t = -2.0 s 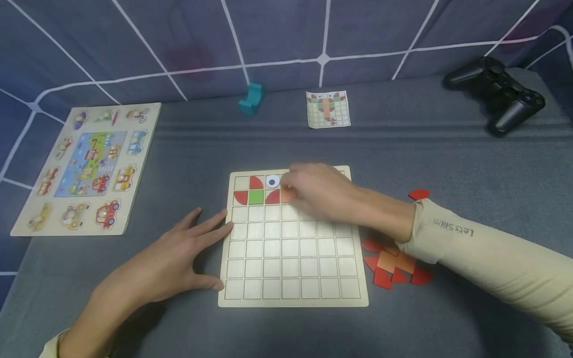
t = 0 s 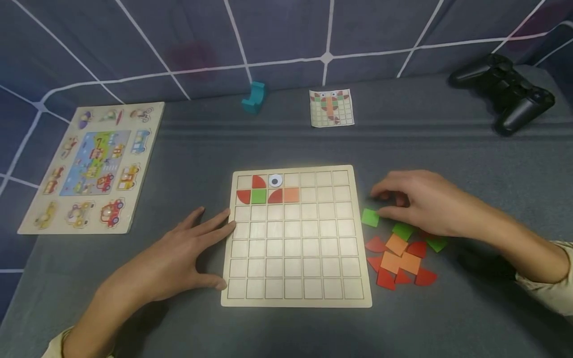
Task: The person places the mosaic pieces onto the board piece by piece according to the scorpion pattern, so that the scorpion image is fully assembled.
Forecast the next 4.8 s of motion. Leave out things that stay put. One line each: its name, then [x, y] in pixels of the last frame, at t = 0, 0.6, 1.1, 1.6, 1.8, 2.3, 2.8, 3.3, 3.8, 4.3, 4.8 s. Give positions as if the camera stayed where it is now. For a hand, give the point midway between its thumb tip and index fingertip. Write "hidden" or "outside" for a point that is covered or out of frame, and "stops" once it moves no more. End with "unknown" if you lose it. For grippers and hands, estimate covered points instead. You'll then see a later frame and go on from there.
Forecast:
red quarter-circle tile: hidden [425, 196] [423, 196] [421, 194] [407, 195] [344, 193] [307, 191] stops
right hand: [375, 208] [429, 199] [422, 197] [418, 198] [402, 201] [341, 199] [308, 199] [310, 199] [310, 200] [310, 195] [368, 202]

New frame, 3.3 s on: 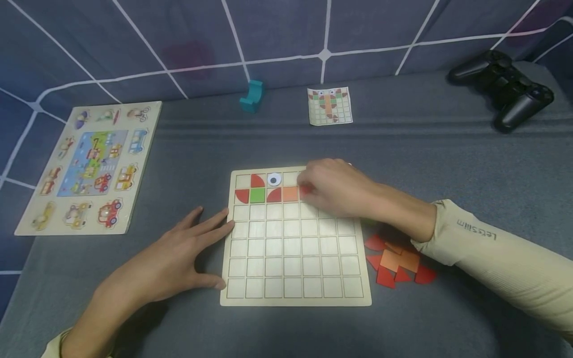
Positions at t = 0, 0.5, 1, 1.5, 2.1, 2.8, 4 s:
round white eye tile: [431, 216] [431, 216] [431, 216] [431, 216] [431, 216] [432, 216] [379, 201]
right hand: [309, 198] [309, 199] [309, 194] [367, 201] [429, 215] [430, 222] [377, 207]

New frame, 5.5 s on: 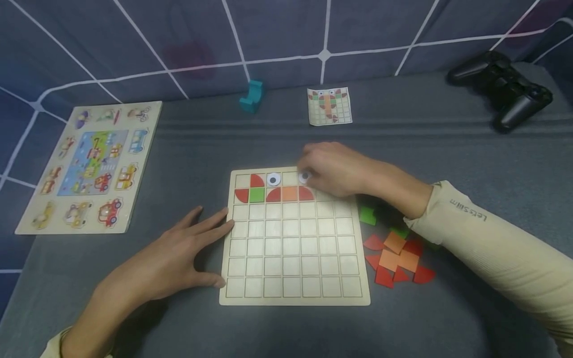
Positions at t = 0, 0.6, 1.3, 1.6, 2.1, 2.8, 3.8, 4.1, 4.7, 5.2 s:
red quarter-circle tile: [423, 229] [423, 229] [423, 229] [423, 229] [420, 225] [424, 220] [408, 206] [373, 188] [326, 174] [323, 176]
right hand: [303, 182] [301, 180] [349, 194] [390, 217] [417, 231] [417, 227] [409, 213] [372, 196] [326, 178] [324, 179]

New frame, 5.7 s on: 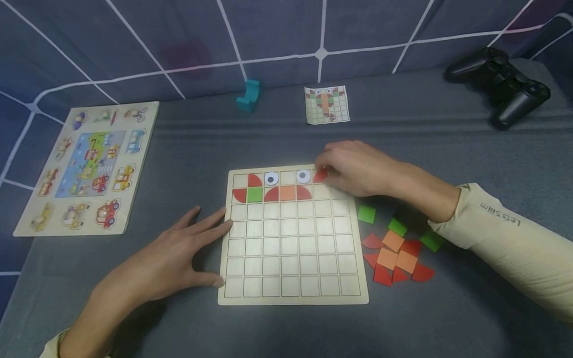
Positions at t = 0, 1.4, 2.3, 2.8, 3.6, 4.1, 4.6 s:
green square tile: [397, 228] [403, 229] [403, 222] [381, 205] [325, 191] stops
right hand: [319, 178] [396, 236] [399, 228] [380, 210] [324, 188] [323, 192] [323, 193]

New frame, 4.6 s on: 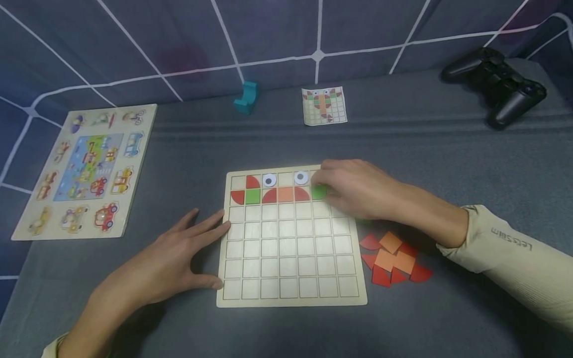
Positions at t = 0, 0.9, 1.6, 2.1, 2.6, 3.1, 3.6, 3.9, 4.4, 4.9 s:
red quarter-circle tile: [370, 243] [370, 243] [368, 244] [373, 241] [379, 241] [381, 239] [375, 236] [363, 217] [341, 189] [334, 189]
right hand: [321, 194] [362, 230] [370, 255] [380, 249] [377, 255] [372, 247] [371, 245] [358, 225] [336, 196] [332, 189]

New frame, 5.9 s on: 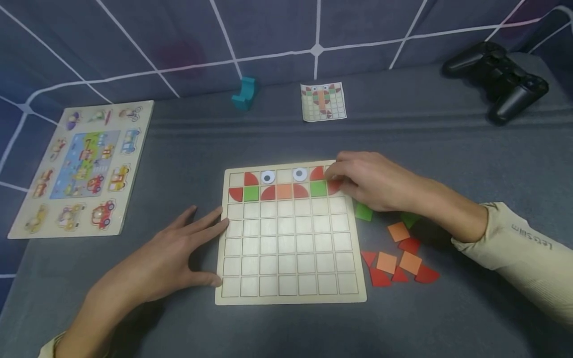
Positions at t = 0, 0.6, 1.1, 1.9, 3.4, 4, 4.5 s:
green square tile: [364, 212] [364, 212] [364, 212] [363, 210] [268, 210] stops
right hand: [334, 183] [351, 208] [363, 217] [360, 214] [265, 209] [267, 210] [287, 207]

